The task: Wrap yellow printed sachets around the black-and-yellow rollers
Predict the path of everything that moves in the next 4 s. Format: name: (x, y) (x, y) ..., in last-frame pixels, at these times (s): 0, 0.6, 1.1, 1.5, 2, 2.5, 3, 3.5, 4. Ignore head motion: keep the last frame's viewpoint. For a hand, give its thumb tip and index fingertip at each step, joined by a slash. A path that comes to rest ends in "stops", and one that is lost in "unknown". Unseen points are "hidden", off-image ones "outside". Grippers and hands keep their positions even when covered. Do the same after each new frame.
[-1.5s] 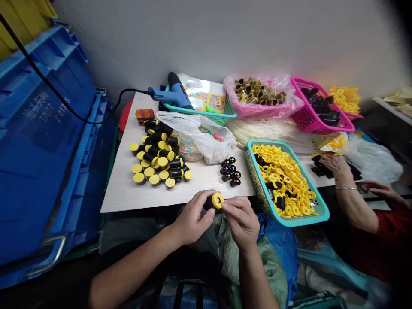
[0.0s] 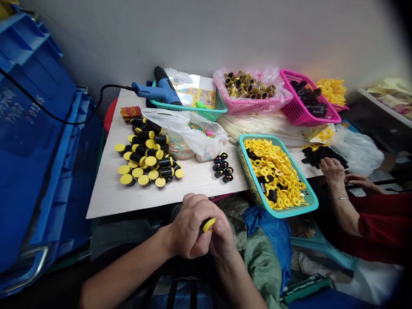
black tube with yellow cap: (208, 225) (208, 215) (195, 215) (117, 181) (118, 164) stops
black tube with beads: hidden hidden hidden hidden hidden (219, 166) (221, 179) (200, 199) (191, 207)
yellow flip cap: hidden hidden hidden hidden hidden (291, 176) (251, 190) (207, 200) (195, 210)
left hand: (209, 231)/(221, 215) (215, 234)/(218, 207) (197, 228)/(205, 209) (128, 182)/(126, 177) (110, 161)/(108, 153) (221, 174)/(220, 168) (221, 184)/(221, 175) (203, 208)/(208, 194) (192, 217)/(198, 196)
right hand: (219, 221)/(195, 210) (215, 215)/(198, 207) (193, 213)/(186, 204) (210, 198)/(203, 187) (254, 173)/(255, 173) (290, 174)/(288, 176) (259, 190)/(249, 183) (211, 198)/(216, 186) (207, 206)/(192, 196)

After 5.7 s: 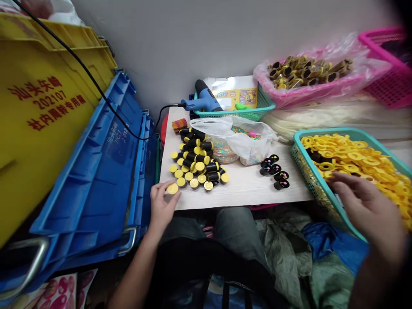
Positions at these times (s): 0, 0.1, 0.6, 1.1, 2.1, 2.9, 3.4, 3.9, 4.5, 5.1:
black tube with beads: (265, 171) (265, 171) (265, 171) (264, 168) (239, 204) (242, 205) (244, 212) (251, 228) (248, 215) (245, 217)
yellow flip cap: hidden hidden hidden hidden (249, 205) (251, 207) (248, 214) (256, 230) (259, 224) (256, 223)
left hand: (180, 192)/(176, 184) (176, 189)/(172, 180) (219, 196)/(225, 189) (270, 174)/(269, 166) (243, 214)/(249, 200) (245, 216)/(252, 202) (248, 222)/(256, 210) (257, 239)/(268, 229) (255, 232)/(253, 206) (258, 239)/(257, 206)

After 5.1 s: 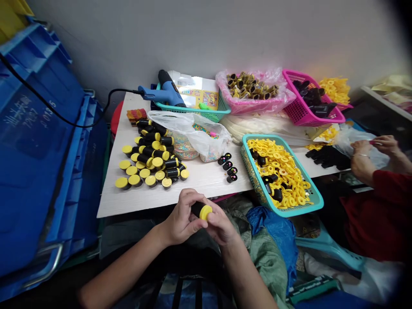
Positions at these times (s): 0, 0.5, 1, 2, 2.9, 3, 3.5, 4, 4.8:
black tube with beads: (198, 209) (109, 172) (119, 178) stops
yellow flip cap: (206, 213) (110, 167) (115, 175) stops
black tube with beads: (221, 160) (221, 160) (221, 160) (224, 166) (192, 202) (190, 202) (195, 216) (202, 209) (196, 201)
yellow flip cap: hidden hidden hidden (285, 167) (203, 201) (202, 201) (201, 217) (210, 213) (202, 202)
left hand: (205, 226)/(205, 197) (123, 175)/(119, 163) (109, 169)/(107, 161) (228, 172)/(229, 163) (194, 211)/(204, 195) (194, 210)/(202, 195) (197, 223)/(205, 203) (205, 223)/(207, 198) (199, 210)/(201, 184)
right hand: (207, 215)/(193, 200) (242, 178)/(240, 171) unknown

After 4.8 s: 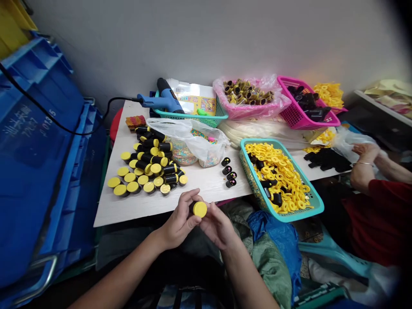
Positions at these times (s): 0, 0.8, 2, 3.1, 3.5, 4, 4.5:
black tube with beads: (194, 208) hidden (187, 173) stops
yellow flip cap: (200, 209) hidden (189, 171) stops
black tube with beads: (227, 170) (227, 170) (211, 194) (198, 217) stops
yellow flip cap: hidden hidden (229, 192) (205, 217) (209, 219) (204, 212) (205, 215)
left hand: (197, 218)/(198, 191) (205, 174)/(206, 169) (216, 201)/(217, 187) (203, 226)/(207, 205) (201, 227)/(204, 201) (207, 224)/(209, 199) (209, 225)/(215, 204)
right hand: (207, 209)/(193, 207) (269, 176)/(267, 171) (241, 188)/(231, 188) (207, 213)/(195, 210) (225, 207)/(198, 208) (206, 208)/(195, 207) (204, 215)/(197, 206)

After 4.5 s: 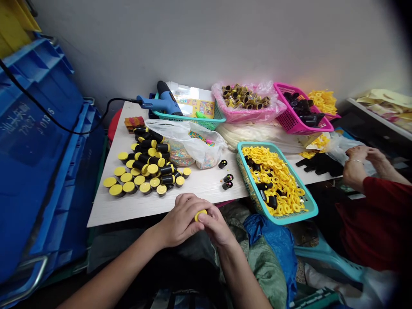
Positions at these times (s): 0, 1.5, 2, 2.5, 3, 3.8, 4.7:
black tube with beads: (196, 216) hidden (185, 183) (185, 183) (185, 183) (185, 183) hidden
yellow flip cap: (201, 215) (187, 179) stops
black tube with beads: (223, 164) (222, 176) (195, 202) (196, 204) (200, 214) (198, 209) hidden
yellow flip cap: hidden (250, 184) (202, 202) (198, 207) (202, 218) (204, 210) hidden
left hand: (203, 225)/(211, 204) (227, 180)/(233, 168) (199, 212)/(208, 196) (197, 215)/(202, 194) (201, 227)/(206, 203) (204, 219)/(208, 199) (218, 180)/(218, 173)
right hand: (199, 215)/(193, 206) (258, 186)/(254, 184) (207, 201)/(208, 198) (203, 206)/(203, 200) (211, 215)/(192, 205) (204, 208)/(194, 201) (254, 177)/(255, 177)

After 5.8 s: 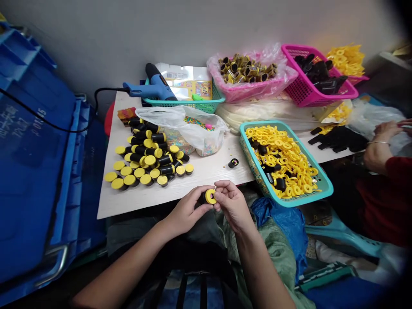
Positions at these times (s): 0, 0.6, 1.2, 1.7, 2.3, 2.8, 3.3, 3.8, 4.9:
black tube with beads: (203, 197) (196, 202) (198, 204) (200, 184) (201, 169) (195, 164) (189, 159) stops
yellow flip cap: (210, 197) (203, 205) (206, 207) (202, 212) (205, 169) (195, 158) stops
black tube with beads: (233, 163) (233, 163) (233, 163) (233, 163) (233, 163) (233, 163) (233, 162) (215, 188) (198, 200)
left hand: (211, 206)/(214, 191) (199, 209)/(202, 188) (202, 219)/(202, 192) (207, 217)/(215, 207) (206, 174)/(208, 166) (201, 161)/(200, 156) (239, 167)/(239, 160) (220, 194)/(223, 182) (196, 211)/(198, 189)
right hand: (214, 195)/(217, 186) (206, 201)/(198, 194) (224, 207)/(195, 198) (206, 210)/(191, 202) (260, 157)/(258, 153) (261, 137)/(259, 135) (263, 137)/(257, 133) unknown

